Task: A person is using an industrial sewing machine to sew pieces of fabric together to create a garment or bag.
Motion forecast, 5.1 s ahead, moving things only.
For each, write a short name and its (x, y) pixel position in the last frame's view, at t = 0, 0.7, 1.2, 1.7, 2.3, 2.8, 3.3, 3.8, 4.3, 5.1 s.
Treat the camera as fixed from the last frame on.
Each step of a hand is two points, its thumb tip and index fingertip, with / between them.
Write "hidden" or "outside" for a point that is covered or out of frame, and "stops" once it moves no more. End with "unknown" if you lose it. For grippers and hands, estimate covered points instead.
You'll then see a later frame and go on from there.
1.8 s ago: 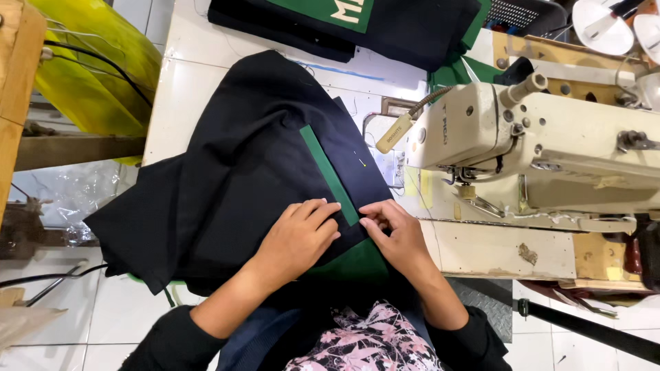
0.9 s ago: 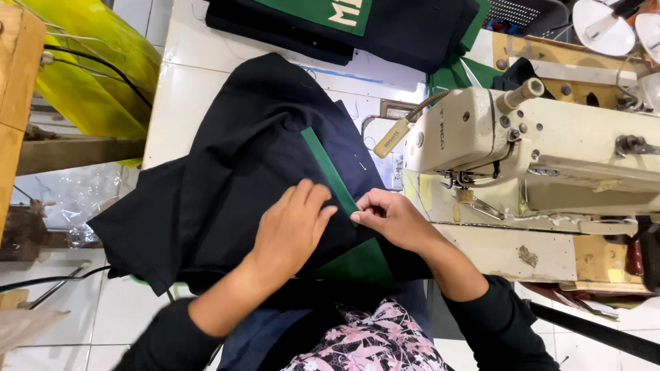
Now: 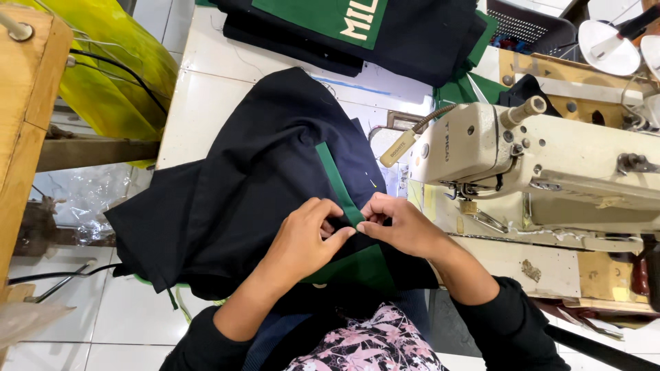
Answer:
left hand: (345, 231)/(339, 219) (341, 222)/(345, 221) (340, 221)/(345, 226) (342, 219)/(342, 224) (357, 238)/(347, 223) (354, 228)/(346, 232) stops
right hand: (361, 227)/(363, 228) (366, 244)/(363, 233) (367, 242)/(376, 209) (365, 243)/(376, 205) (362, 240)/(376, 204) (366, 235)/(381, 197) (367, 233)/(378, 198) (366, 230)/(378, 193) (371, 230)/(380, 196) (375, 228)/(382, 194)

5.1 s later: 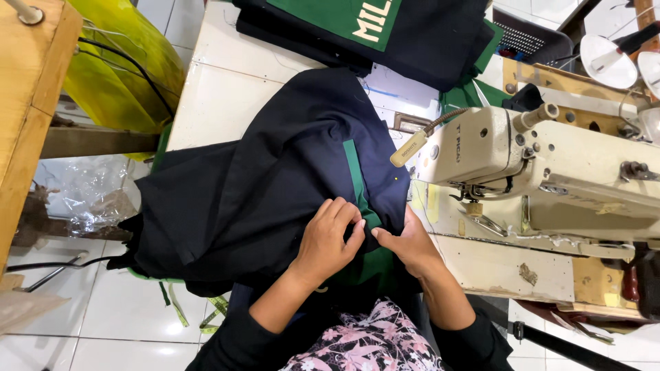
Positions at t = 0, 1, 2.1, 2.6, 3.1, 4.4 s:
black garment with green trim and MILANO panel: (320, 190) (316, 190) (310, 195) (312, 206) (313, 214) (313, 214)
left hand: (362, 221)/(355, 227) (363, 223)/(355, 228) (346, 252)/(341, 227) (363, 272)/(355, 260) (364, 245)/(358, 198) (353, 265)/(359, 260)
right hand: (380, 228)/(387, 194) (372, 222)/(383, 192) (382, 226)/(395, 194) (410, 237)/(433, 203) (365, 265)/(372, 225) (374, 277)/(366, 265)

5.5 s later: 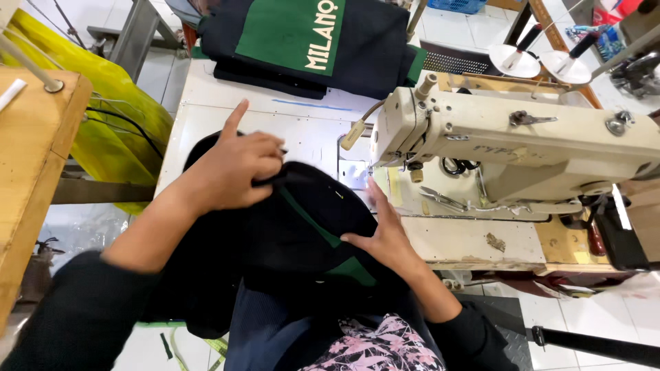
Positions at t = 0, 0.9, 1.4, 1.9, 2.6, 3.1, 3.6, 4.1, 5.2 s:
black garment with green trim and MILANO panel: (284, 237) outside outside (303, 246) (296, 234) (303, 232) stops
left hand: (273, 183)/(266, 176) outside outside (232, 192)/(232, 176) (329, 236)/(342, 218) (321, 236)/(334, 220) (314, 211)/(339, 204) (341, 211)/(341, 211) (345, 232)/(365, 215)
right hand: (341, 240)/(370, 180) outside/(477, 359) outside (360, 210)/(373, 206) (349, 238)/(345, 209) (353, 225)/(346, 199) (354, 232)/(337, 219) (360, 221)/(353, 204) (369, 235)/(370, 200)

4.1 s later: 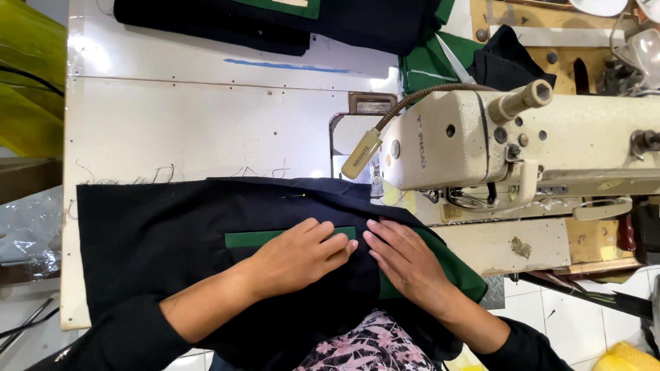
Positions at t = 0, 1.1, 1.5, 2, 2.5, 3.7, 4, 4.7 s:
white paper template strip: outside outside outside (659, 172) outside (304, 245) stops
left hand: (346, 254)/(343, 248) (350, 280)/(377, 256) (358, 303)/(395, 260) (355, 272)/(378, 250) (464, 325)/(483, 310) (339, 248)/(349, 237) (345, 240)/(354, 233) (342, 240)/(348, 232)
right hand: (368, 254)/(360, 234) (377, 263)/(379, 216) (504, 270)/(505, 261) (648, 174)/(658, 177) outside (389, 258)/(381, 242) (387, 251)/(378, 238) (397, 232)/(377, 229)

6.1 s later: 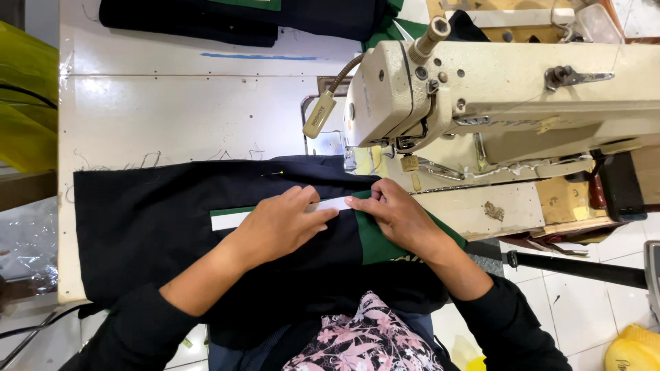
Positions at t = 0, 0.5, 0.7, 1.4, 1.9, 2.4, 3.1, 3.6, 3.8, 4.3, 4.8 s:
white paper template strip: (282, 212) (281, 211) (283, 211) (283, 211) (290, 237) (285, 212) (386, 175) (486, 164) stops
left hand: (323, 224)/(330, 213) (320, 234)/(335, 216) (318, 233)/(337, 216) (325, 235)/(339, 218) (336, 225)/(341, 216) (317, 217)/(329, 201) (343, 246)/(326, 214) (321, 229)/(317, 198) (321, 236)/(310, 195) (324, 250)/(335, 222) (315, 253)/(302, 203)
right hand: (373, 205)/(348, 203) (375, 204)/(360, 188) (361, 214)/(350, 197) (370, 218)/(349, 204) (374, 211)/(351, 201) (373, 213)/(353, 202) (442, 197)/(435, 191) (347, 240)/(335, 217) (329, 230)/(335, 185) (331, 237)/(337, 180) (342, 239)/(324, 207)

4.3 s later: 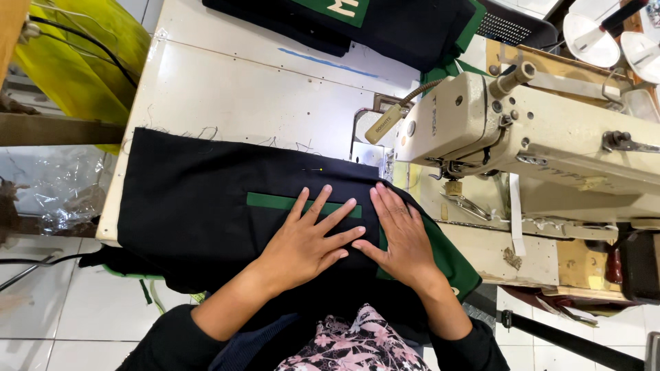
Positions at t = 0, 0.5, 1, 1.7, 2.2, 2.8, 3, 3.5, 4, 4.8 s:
black garment with green trim and MILANO panel: (299, 235) (299, 235) (299, 235) (299, 235) (299, 235) (299, 235) (299, 235) (303, 249) (298, 269) (291, 272)
left hand: (348, 254)/(364, 230) (340, 254)/(339, 205) (243, 246)/(246, 192) (339, 261)/(358, 228) (342, 242)/(348, 230) (362, 237)/(357, 224) (360, 230)/(350, 222) (356, 236)/(350, 202) (370, 277)/(363, 251) (354, 276)/(357, 257)
right hand: (353, 244)/(372, 192) (364, 249)/(355, 214) (369, 253)/(357, 221) (374, 211)/(365, 186) (363, 233)/(363, 190) (368, 230)/(363, 198) (375, 217)/(369, 200) (424, 214)/(422, 207) (380, 256)/(374, 250) (367, 247)/(362, 237)

